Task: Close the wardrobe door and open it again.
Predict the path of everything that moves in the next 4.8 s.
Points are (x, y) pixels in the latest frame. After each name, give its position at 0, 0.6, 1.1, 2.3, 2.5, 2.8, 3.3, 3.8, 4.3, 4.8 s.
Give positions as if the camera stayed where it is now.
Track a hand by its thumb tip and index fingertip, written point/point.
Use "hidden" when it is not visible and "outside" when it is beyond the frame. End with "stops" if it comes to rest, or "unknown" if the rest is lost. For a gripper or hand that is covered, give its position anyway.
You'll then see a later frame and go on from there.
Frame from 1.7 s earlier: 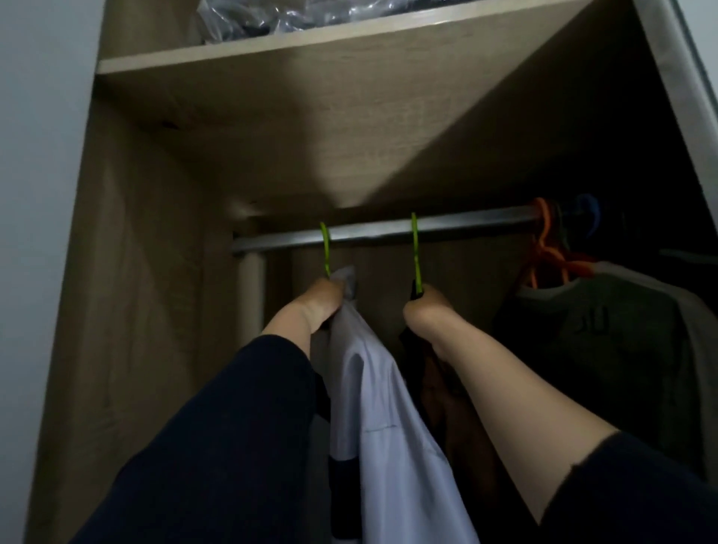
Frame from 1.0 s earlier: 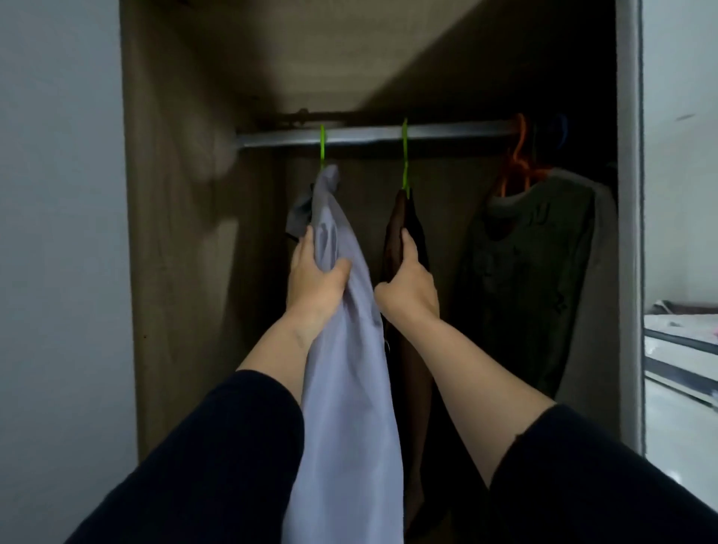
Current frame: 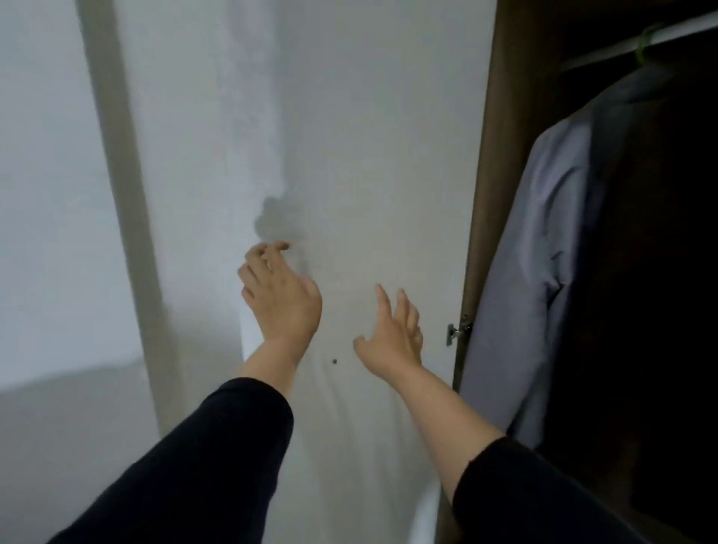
white wardrobe door: (365, 236) (353, 262) (422, 275) outside outside outside hidden hidden hidden hidden
left hand: (296, 282)/(282, 247) (244, 274)/(248, 283) (372, 338)/(349, 346) outside outside outside outside unknown
right hand: (360, 335)/(381, 283) (298, 366)/(325, 302) (387, 434)/(402, 353) outside outside outside unknown

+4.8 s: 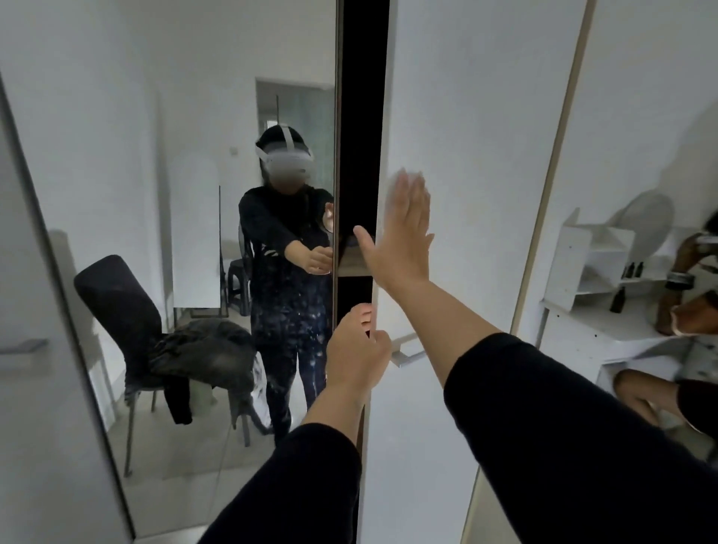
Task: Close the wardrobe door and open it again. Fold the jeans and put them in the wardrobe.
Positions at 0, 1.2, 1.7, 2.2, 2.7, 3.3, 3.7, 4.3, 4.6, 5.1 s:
white wardrobe door: (466, 230) (693, 233) (699, 239) (706, 258) (706, 258) hidden hidden hidden hidden hidden
left hand: (376, 331)/(376, 305) outside outside (541, 374)/(555, 333) (256, 399)/(259, 361) unknown
right hand: (362, 225)/(405, 169) outside outside (644, 328)/(621, 289) (327, 353)/(307, 339) unknown

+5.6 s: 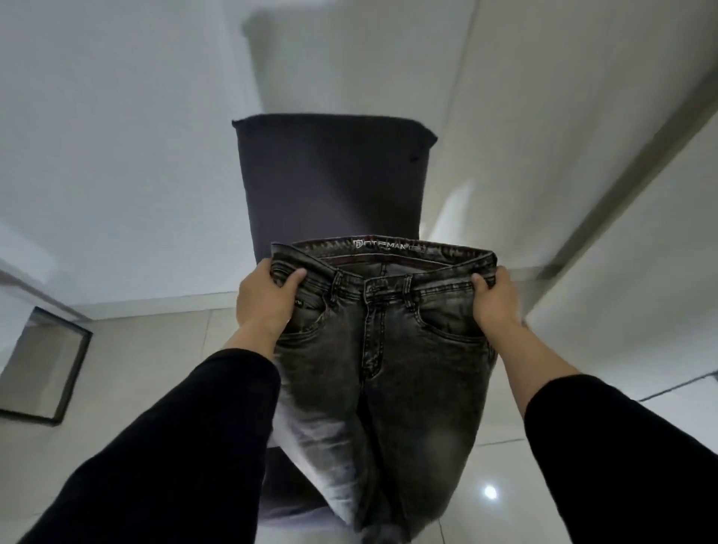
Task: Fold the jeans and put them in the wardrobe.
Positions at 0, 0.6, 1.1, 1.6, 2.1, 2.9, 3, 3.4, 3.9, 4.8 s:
dark gray jeans: (376, 381) outside outside outside outside outside outside outside outside outside
left hand: (303, 264)/(287, 271) outside unknown
right hand: (479, 271)/(485, 275) outside unknown

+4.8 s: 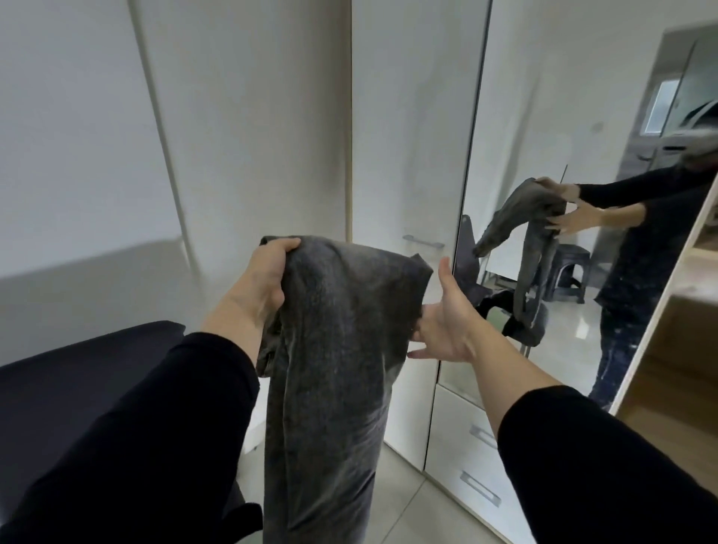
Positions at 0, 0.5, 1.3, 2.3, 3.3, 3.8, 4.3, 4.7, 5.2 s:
dark gray jeans: (337, 325) (315, 297) (264, 433) outside outside outside outside outside (262, 510)
left hand: (304, 242)/(313, 250) (242, 180)/(265, 209) (192, 351)/(197, 366) outside outside outside outside outside (256, 502)/(243, 499)
right hand: (438, 259)/(390, 308) (344, 228)/(336, 232) (296, 362)/(289, 322) (182, 472)/(142, 454) (195, 488)/(201, 482) outside outside outside (308, 484)/(317, 530)

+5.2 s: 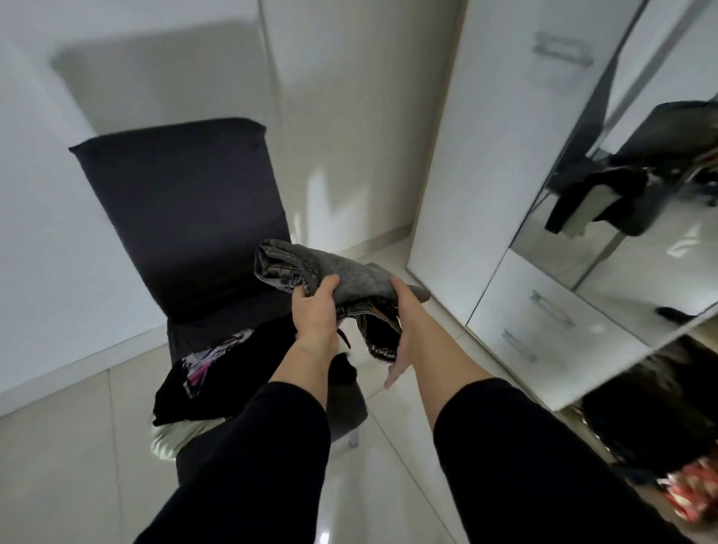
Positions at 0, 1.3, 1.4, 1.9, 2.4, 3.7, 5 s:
dark gray jeans: (342, 286) outside outside outside outside outside outside
left hand: (338, 276)/(325, 275) outside outside outside outside outside outside
right hand: (388, 272)/(387, 315) outside outside outside outside outside outside

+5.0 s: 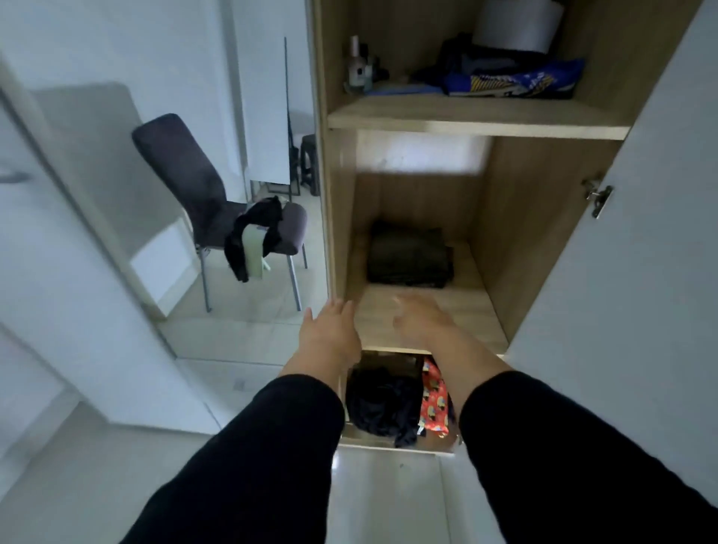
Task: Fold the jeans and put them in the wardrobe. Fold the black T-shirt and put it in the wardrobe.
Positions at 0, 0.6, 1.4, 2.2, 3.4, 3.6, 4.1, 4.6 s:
black printed T-shirt: (252, 224) (252, 224) (252, 224) outside hidden hidden hidden hidden
left hand: (348, 331)/(349, 294) outside unknown
right hand: (397, 317)/(395, 292) outside unknown

